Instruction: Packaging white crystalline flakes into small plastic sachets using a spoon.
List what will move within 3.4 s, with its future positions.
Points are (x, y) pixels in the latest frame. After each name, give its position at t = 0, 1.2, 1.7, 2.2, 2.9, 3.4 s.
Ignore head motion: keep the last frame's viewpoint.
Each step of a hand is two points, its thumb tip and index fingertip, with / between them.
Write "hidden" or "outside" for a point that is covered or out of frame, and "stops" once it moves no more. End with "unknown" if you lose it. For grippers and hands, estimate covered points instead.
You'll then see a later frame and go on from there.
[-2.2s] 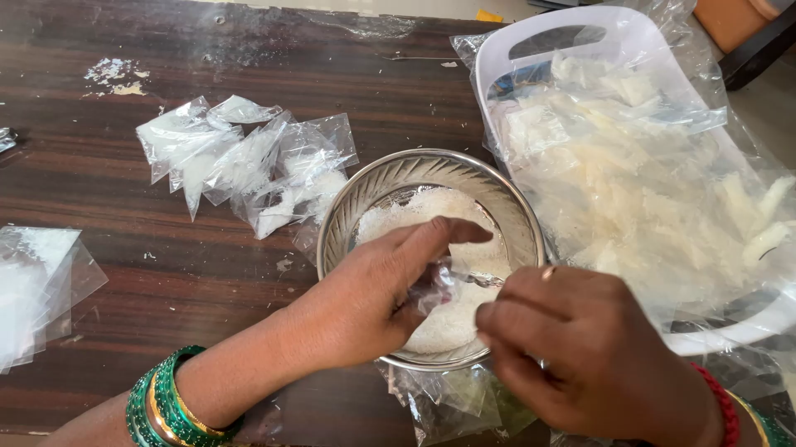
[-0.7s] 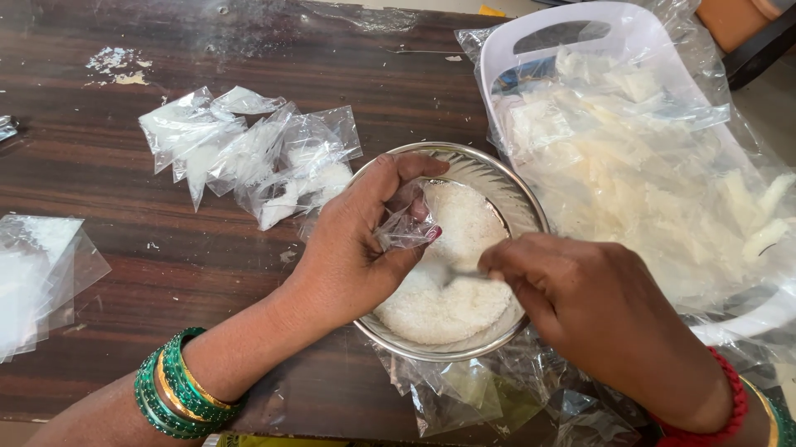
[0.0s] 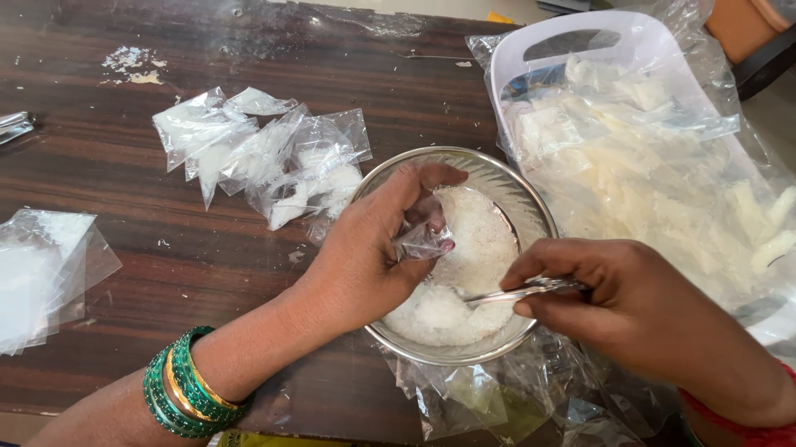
small steel spoon: (495, 296) (477, 252) (507, 257) (501, 250) stops
small clear plastic sachet: (423, 233) (428, 240) (443, 231) (461, 266) (475, 231) (484, 237)
left hand: (430, 256)/(455, 181) (453, 280)/(465, 196) (462, 265)/(497, 212) (468, 261)/(506, 240) (461, 251)/(486, 196) (468, 263)/(501, 197)
right hand: (523, 308)/(512, 291) (519, 289)/(490, 253) (521, 275)/(521, 249) (529, 287)/(480, 251) (520, 242)/(513, 236) (514, 260)/(506, 246)

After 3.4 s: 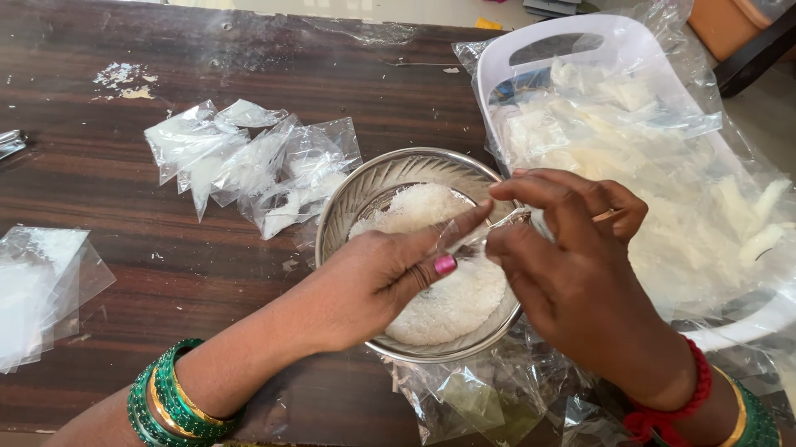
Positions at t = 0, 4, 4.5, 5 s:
small clear plastic sachet: (470, 242) (435, 226) (406, 191) (446, 231)
left hand: (455, 269)/(486, 202) (425, 214)/(441, 220) (387, 175)/(406, 173) (426, 209)/(450, 220)

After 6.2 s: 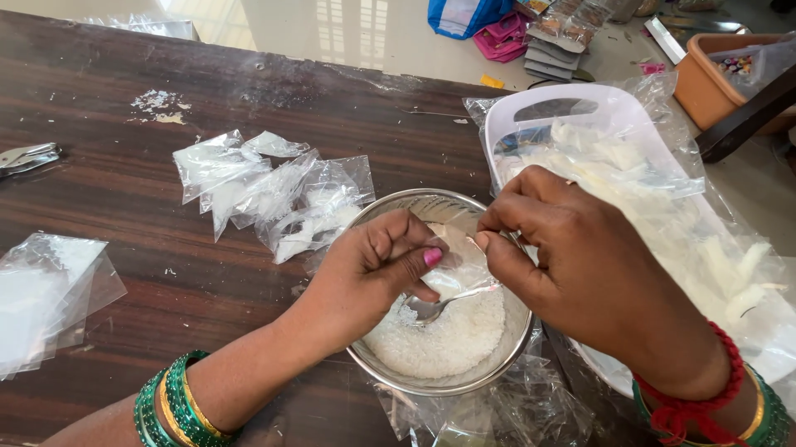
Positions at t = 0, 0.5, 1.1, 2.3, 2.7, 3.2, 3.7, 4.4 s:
small clear plastic sachet: (460, 258) (462, 260) (464, 261) (455, 262) (248, 205) (215, 224) stops
small clear plastic sachet: hidden hidden hidden hidden (486, 426) (486, 426) (507, 435) (443, 272)
left hand: (438, 258)/(442, 257) (442, 263)/(443, 260) (441, 263)/(446, 254) (422, 248)/(426, 245) (243, 194)/(233, 181) (422, 364)/(446, 321) outside/(469, 434) (426, 246)/(443, 265)
right hand: (481, 248)/(492, 241) (497, 240)/(504, 239) (488, 243)/(494, 235) (489, 288)/(496, 257) (523, 256)/(494, 231) (557, 213)/(540, 194) (537, 224)/(535, 199) (493, 274)/(500, 270)

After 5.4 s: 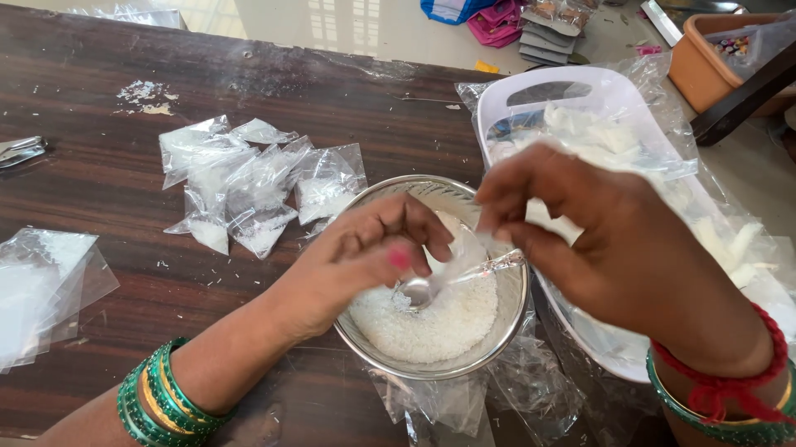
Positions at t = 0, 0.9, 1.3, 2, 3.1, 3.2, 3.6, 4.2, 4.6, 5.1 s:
small steel spoon: (463, 276) (463, 276) (463, 276) (463, 276) (463, 276) (456, 274) (460, 254) (485, 279) (486, 276) (509, 257)
small clear plastic sachet: (454, 255) (425, 277) (425, 254) (449, 253) (402, 250) (398, 238) (399, 235) (404, 240) (401, 239) (400, 248)
left hand: (433, 263)/(430, 251) (427, 268)/(425, 263) (413, 239)/(406, 240) (435, 265)/(413, 265) (416, 275)/(439, 203) (408, 264)/(428, 196) (410, 257)/(426, 192) (409, 261)/(428, 198) (408, 261)/(426, 196) (404, 273)/(427, 205)
right hand: (501, 231)/(497, 196) (487, 280)/(441, 269) (469, 298)/(439, 238) (472, 336)/(453, 292) (528, 267)/(502, 254) (497, 256)/(487, 243) (503, 238)/(496, 228) (505, 257)/(485, 257) (505, 256)/(493, 262) (554, 221)/(536, 226)

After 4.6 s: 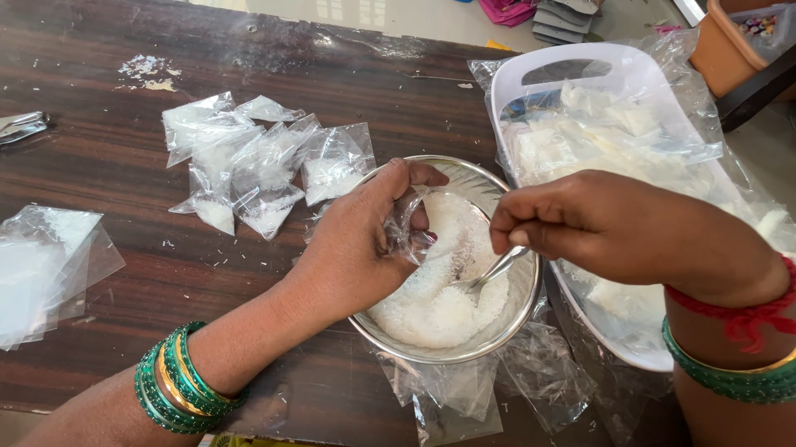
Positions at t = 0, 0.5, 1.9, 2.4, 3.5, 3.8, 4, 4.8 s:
small steel spoon: (498, 266) (522, 246) (507, 245) stops
small clear plastic sachet: (410, 226) (409, 235) (433, 212) (387, 155) (205, 144) stops
small clear plastic sachet: (547, 371) (547, 371) (547, 371) (547, 371) (530, 343) (547, 340) (583, 279) (494, 228)
left hand: (416, 249)/(437, 182) (412, 261)/(437, 191) (415, 192)/(472, 177) (361, 156)/(362, 135) (436, 227)/(428, 223) (461, 279)/(470, 258) (481, 305)/(491, 246) (469, 264)/(421, 230)
right hand: (517, 245)/(504, 251) (570, 209)/(550, 214) (480, 273)/(477, 227) (500, 268)/(510, 260) (544, 394)/(557, 398) (588, 379)/(597, 361) (618, 313)/(612, 309) (527, 253)/(515, 228)

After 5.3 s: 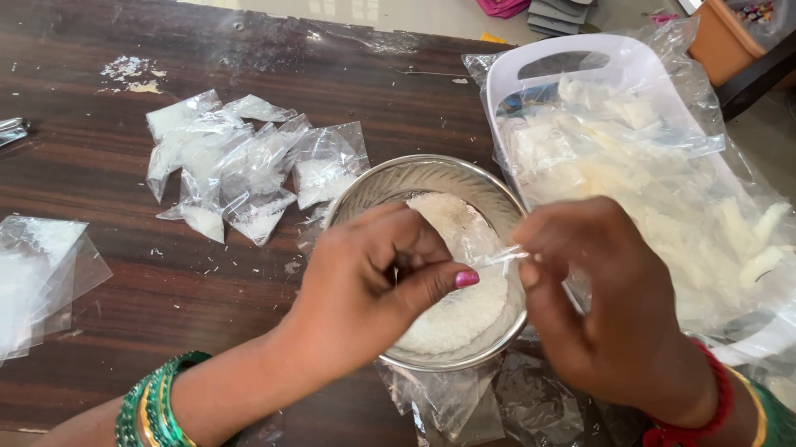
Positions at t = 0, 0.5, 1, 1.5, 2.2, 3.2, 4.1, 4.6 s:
small steel spoon: (491, 261) (491, 261) (491, 261) (491, 261) (501, 244) (485, 278) (503, 231) (528, 198)
small clear plastic sachet: (488, 263) (462, 314) (462, 294) (437, 289) (409, 229) (409, 224) (416, 249) (396, 216)
left hand: (459, 278)/(435, 271) (461, 287)/(450, 287) (485, 356)/(495, 242) (432, 310)/(491, 223) (422, 251)/(428, 152) (424, 248)/(419, 141) (419, 279)/(439, 174) (421, 212)/(415, 186)
right hand: (529, 268)/(522, 214) (498, 358)/(501, 350) (493, 344)/(479, 314) (510, 359)/(474, 333) (557, 247)/(537, 230) (542, 245)/(524, 251) (593, 203)/(563, 201) (628, 205)/(601, 179)

